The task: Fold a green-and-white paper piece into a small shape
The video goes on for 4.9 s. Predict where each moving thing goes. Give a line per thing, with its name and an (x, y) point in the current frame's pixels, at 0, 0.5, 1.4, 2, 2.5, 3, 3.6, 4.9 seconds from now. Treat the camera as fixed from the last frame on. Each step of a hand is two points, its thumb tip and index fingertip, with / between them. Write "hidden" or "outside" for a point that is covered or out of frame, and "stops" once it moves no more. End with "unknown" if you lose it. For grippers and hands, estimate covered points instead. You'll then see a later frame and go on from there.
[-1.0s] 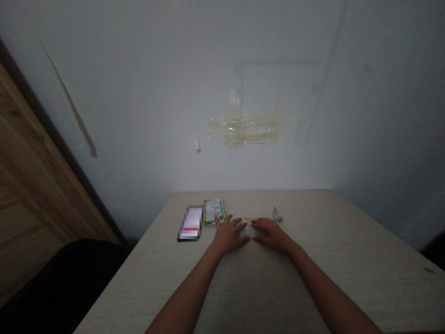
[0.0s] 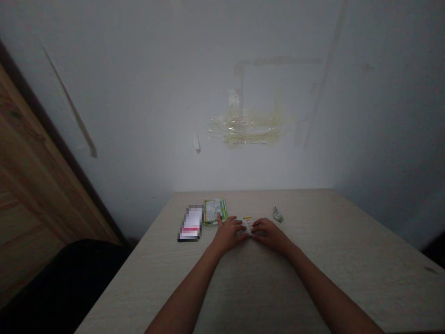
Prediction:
left hand: (248, 236)/(247, 231) (248, 236)/(247, 231) (247, 241)/(247, 231) (244, 237)/(246, 231) (246, 234)/(247, 232) (245, 234)/(243, 216) (243, 233)/(246, 226) (246, 233)/(246, 231)
right hand: (253, 237)/(251, 233) (253, 235)/(251, 233) (254, 237)/(251, 233) (254, 236)/(252, 233) (254, 231)/(250, 230) (256, 228)/(251, 218) (261, 230)/(255, 227) (256, 231)/(254, 232)

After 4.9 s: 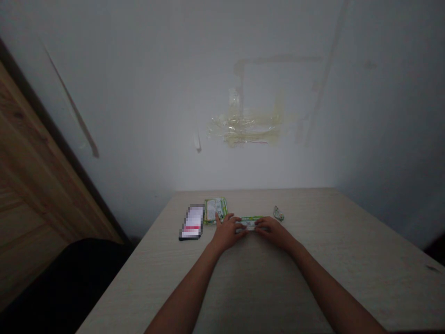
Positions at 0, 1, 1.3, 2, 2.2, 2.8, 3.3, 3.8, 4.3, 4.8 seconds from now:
left hand: (247, 232)/(247, 230) (245, 226)/(247, 219) (245, 226)/(249, 221) (246, 228)/(248, 227) (246, 227)/(249, 226) (247, 227)/(248, 226) (250, 231)/(252, 230) (250, 235)/(252, 231) (246, 232)/(248, 229) (246, 232)/(247, 230)
right hand: (257, 230)/(254, 230) (259, 226)/(258, 219) (259, 226)/(257, 220) (257, 227)/(255, 225) (257, 227)/(254, 224) (259, 227)/(252, 227) (258, 225)/(256, 222) (257, 227)/(252, 223) stops

